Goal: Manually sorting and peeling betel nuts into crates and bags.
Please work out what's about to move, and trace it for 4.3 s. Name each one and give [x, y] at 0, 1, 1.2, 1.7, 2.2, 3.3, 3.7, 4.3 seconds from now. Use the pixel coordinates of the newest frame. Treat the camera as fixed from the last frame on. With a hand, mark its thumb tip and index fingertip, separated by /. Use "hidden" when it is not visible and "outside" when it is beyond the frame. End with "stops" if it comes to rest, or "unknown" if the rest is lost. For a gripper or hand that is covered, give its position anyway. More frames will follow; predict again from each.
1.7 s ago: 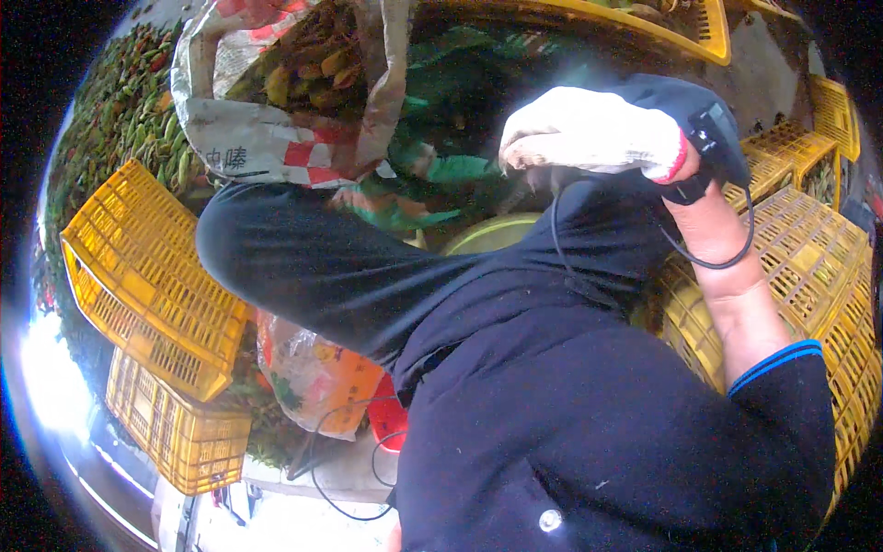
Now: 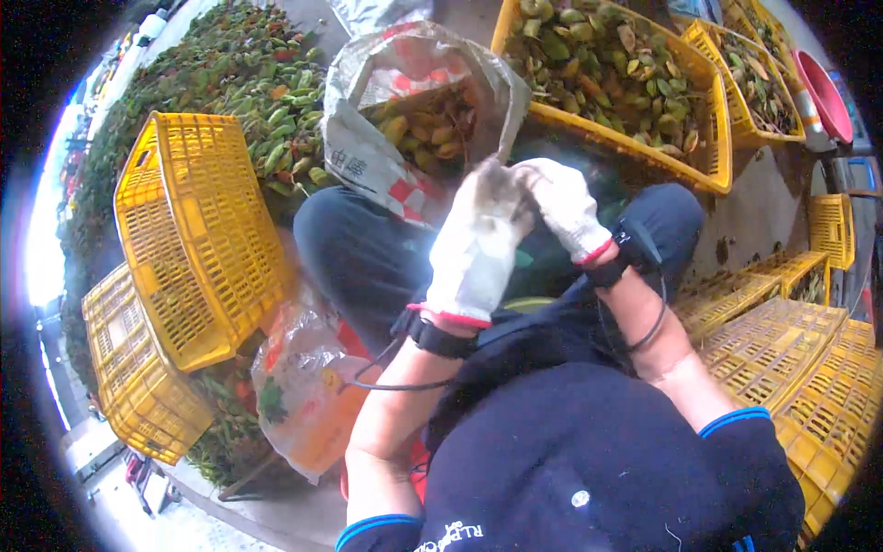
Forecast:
white work glove with red cuff: [476, 248] [548, 166] [547, 127] [533, 149] [532, 189] [510, 177] [528, 186] [482, 219]
left hand: [457, 177]/[499, 161] [545, 198]/[549, 178] [528, 209]/[499, 170] [546, 136]/[533, 117] [527, 120]/[538, 122] [469, 118]/[483, 126] [489, 122]/[496, 129] [415, 136]/[442, 151]
right hand: [524, 178]/[515, 176] [597, 101]/[585, 96] [584, 102]/[574, 103] [559, 113]/[556, 88] [531, 128]/[523, 108] [488, 134]/[491, 121] [499, 144]/[500, 119] [474, 175]/[489, 166]

